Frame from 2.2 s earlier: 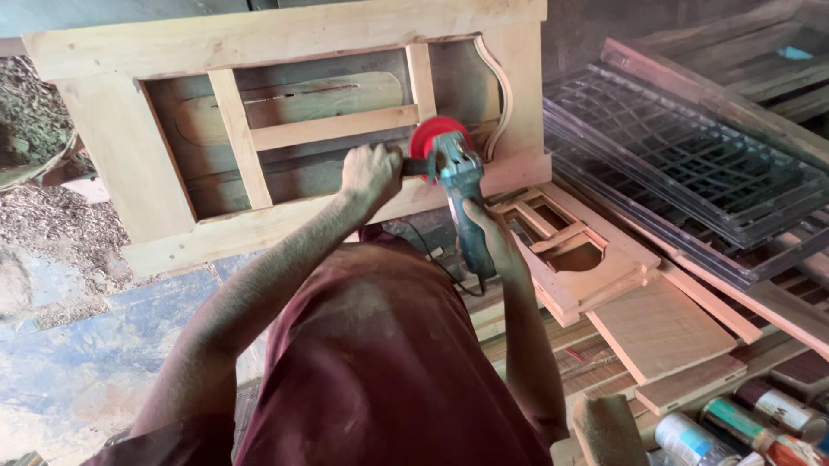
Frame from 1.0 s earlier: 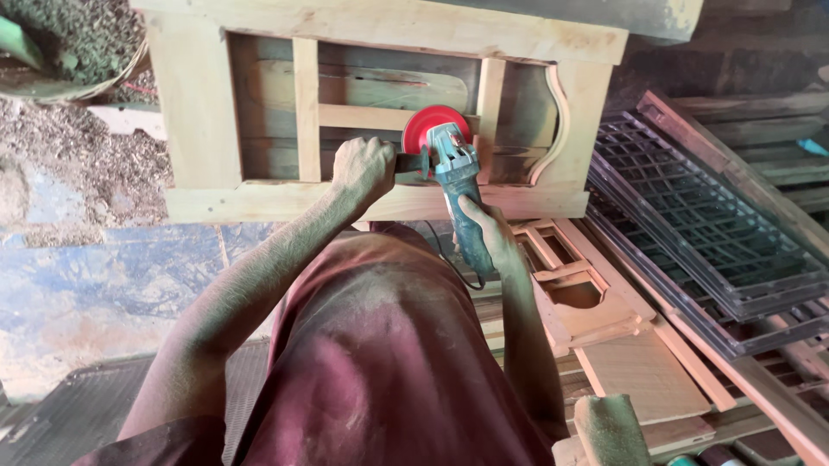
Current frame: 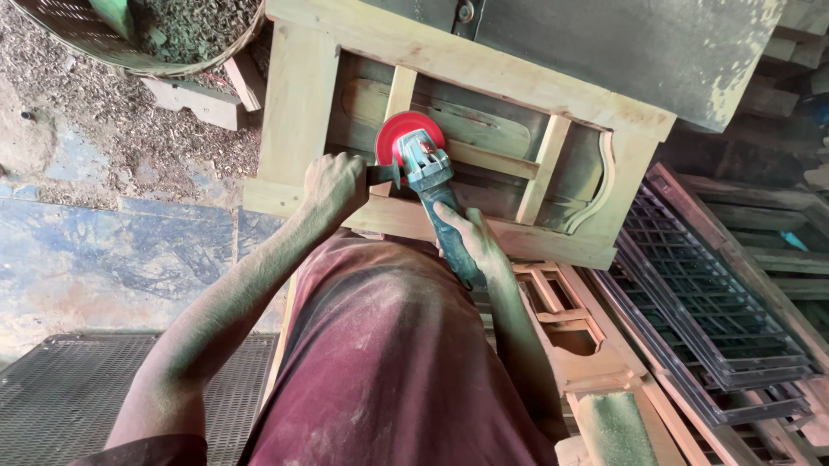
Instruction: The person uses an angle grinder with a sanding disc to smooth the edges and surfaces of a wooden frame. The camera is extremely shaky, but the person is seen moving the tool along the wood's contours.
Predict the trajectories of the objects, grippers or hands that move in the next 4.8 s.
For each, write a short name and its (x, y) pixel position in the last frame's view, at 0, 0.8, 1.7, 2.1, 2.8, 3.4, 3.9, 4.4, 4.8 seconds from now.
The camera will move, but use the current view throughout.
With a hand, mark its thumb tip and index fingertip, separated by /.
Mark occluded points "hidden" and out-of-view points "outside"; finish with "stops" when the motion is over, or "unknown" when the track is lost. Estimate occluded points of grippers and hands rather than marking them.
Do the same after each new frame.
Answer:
angle grinder with red sanding disc: (431, 186) (438, 131) (438, 248) (446, 275) (437, 278) (492, 294) (474, 292) (614, 334) (608, 324)
left hand: (358, 175)/(352, 180) (362, 114)/(354, 117) (371, 256)/(360, 253) (382, 284)/(374, 284) (378, 293)/(369, 295) (423, 297)/(419, 288) (405, 298)/(405, 300) (544, 303)/(545, 296) (557, 293)/(549, 286)
right hand: (438, 204)/(439, 230) (441, 145)/(435, 172) (450, 271)/(457, 287) (459, 300)/(464, 308) (455, 307)/(466, 311) (503, 318)/(497, 309) (494, 324)/(486, 312) (621, 351)/(605, 349) (626, 350)/(605, 346)

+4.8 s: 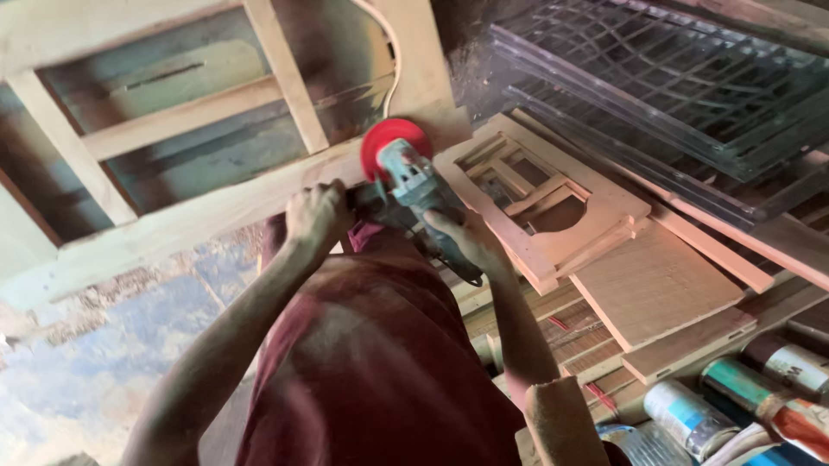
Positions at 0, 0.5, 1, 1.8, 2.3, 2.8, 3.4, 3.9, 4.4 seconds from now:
angle grinder with red sanding disc: (420, 195) (474, 177) (437, 134) (414, 100) (408, 35) (439, 123) (417, 127) (352, 61) (279, 45)
left hand: (347, 198)/(339, 197) (395, 163)/(393, 165) (361, 115)/(358, 120) (343, 92)/(340, 94) (326, 8)/(327, 8) (365, 97)/(363, 96) (346, 102)/(344, 104) (276, 45)/(278, 44) (201, 61)/(202, 63)
right hand: (432, 216)/(427, 223) (483, 187)/(473, 193) (443, 145)/(436, 170) (422, 109)/(419, 142) (411, 32)/(404, 69) (446, 131)/(437, 157) (422, 139)/(412, 164) (348, 63)/(354, 101) (275, 53)/(294, 91)

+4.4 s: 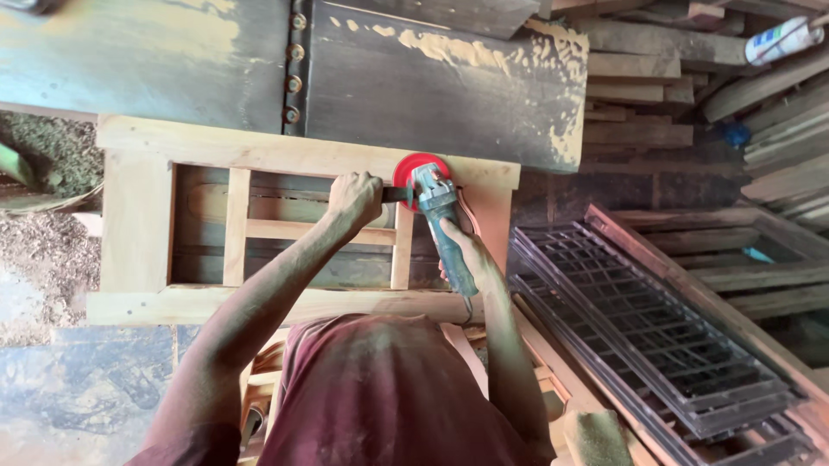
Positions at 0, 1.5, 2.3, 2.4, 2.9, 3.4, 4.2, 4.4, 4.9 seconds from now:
angle grinder with red sanding disc: (439, 211) (431, 231) (434, 224) (439, 225) (432, 225) (431, 226) (424, 220) (429, 213) (423, 240)
left hand: (372, 195)/(370, 195) (363, 212)/(360, 214) (369, 199)/(367, 201) (376, 202)/(372, 205) (374, 201)/(368, 204) (370, 205)/(366, 208) (365, 200)/(361, 202) (369, 193)/(365, 195) (366, 222)/(360, 225)
right hand: (444, 222)/(436, 244) (437, 239)/(429, 262) (440, 236)/(430, 256) (443, 238)/(432, 258) (438, 235)/(431, 257) (437, 237)/(430, 261) (431, 231)/(426, 256) (435, 223)/(428, 249) (431, 252)/(426, 277)

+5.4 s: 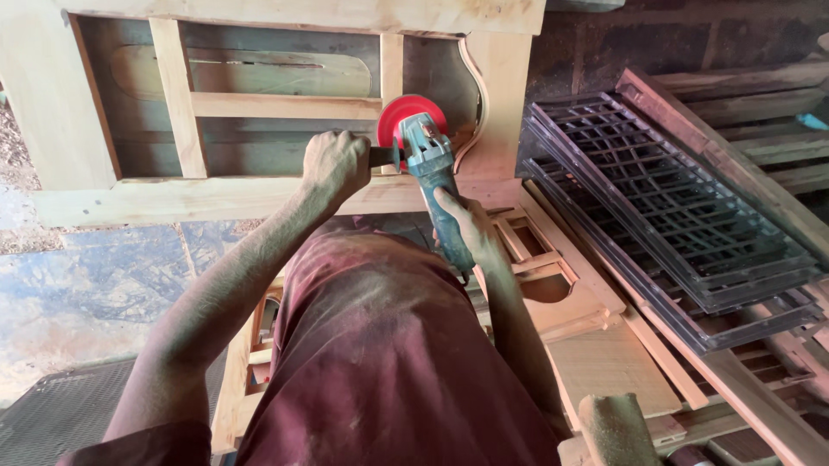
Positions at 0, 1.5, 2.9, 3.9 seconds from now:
angle grinder with red sanding disc: (433, 175) (433, 157) (437, 201) (422, 235)
left hand: (362, 157)/(356, 161) (366, 133)/(358, 135) (369, 180)/(362, 183) (359, 207)/(355, 208)
right hand: (440, 193)/(436, 220) (444, 174)/(438, 205) (449, 223)/(442, 246) (428, 254)/(420, 268)

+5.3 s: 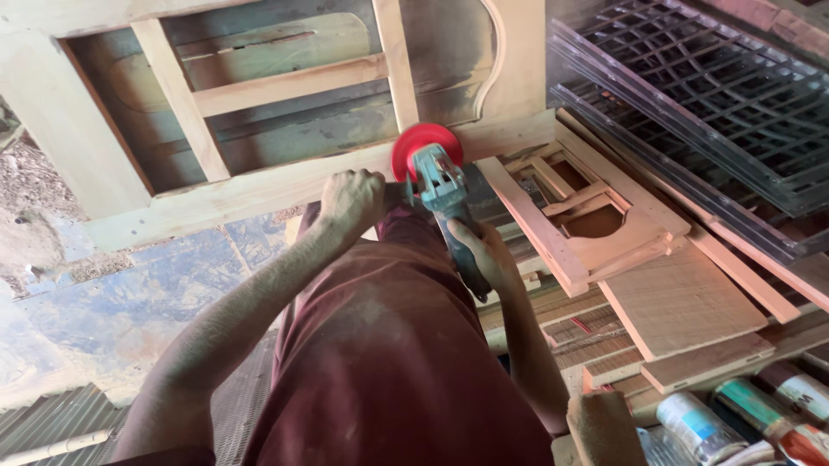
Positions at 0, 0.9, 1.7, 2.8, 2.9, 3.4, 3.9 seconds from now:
angle grinder with red sanding disc: (447, 206) (440, 208) (437, 146) (292, 156) (302, 151) (429, 142) (280, 150)
left hand: (378, 196)/(371, 195) (368, 200)/(361, 203) (361, 128)/(359, 128) (258, 182)/(237, 194) (251, 181)/(248, 188) (365, 156)/(366, 155) (250, 182)/(230, 194)
right hand: (453, 223)/(450, 242) (447, 226)/(445, 242) (442, 161)/(439, 187) (293, 168)/(335, 193) (302, 165)/(342, 189) (432, 152)/(437, 178) (282, 164)/(333, 185)

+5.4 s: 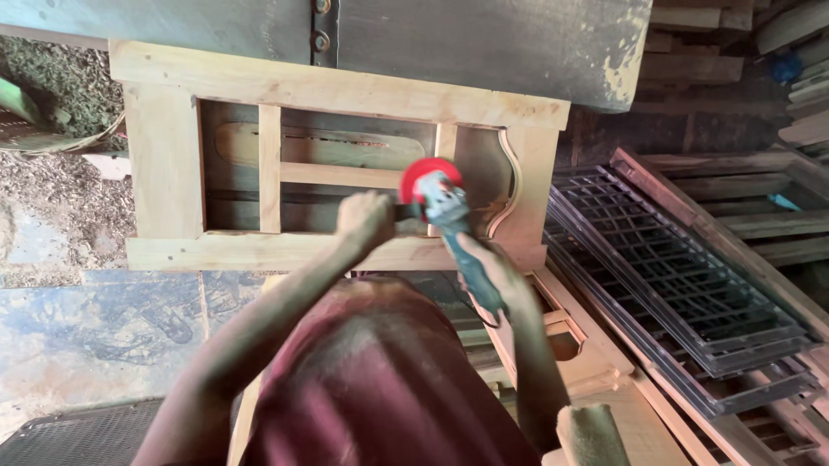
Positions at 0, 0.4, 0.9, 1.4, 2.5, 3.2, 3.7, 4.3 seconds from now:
angle grinder with red sanding disc: (452, 225) (424, 229) (375, 223) (460, 232) (473, 247) (484, 220) (503, 191) (502, 223)
left hand: (389, 212)/(384, 215) (355, 225)/(354, 228) (312, 228)/(312, 234) (396, 222)/(396, 224) (412, 231)/(408, 232) (425, 184)/(421, 182) (442, 157)/(435, 156) (450, 183)/(438, 181)
right hand: (464, 236)/(458, 258) (428, 240)/(427, 255) (386, 242)/(399, 263) (467, 245)/(462, 260) (485, 265)/(476, 280) (497, 230)/(479, 254) (519, 208)/(498, 231) (523, 239)/(495, 260)

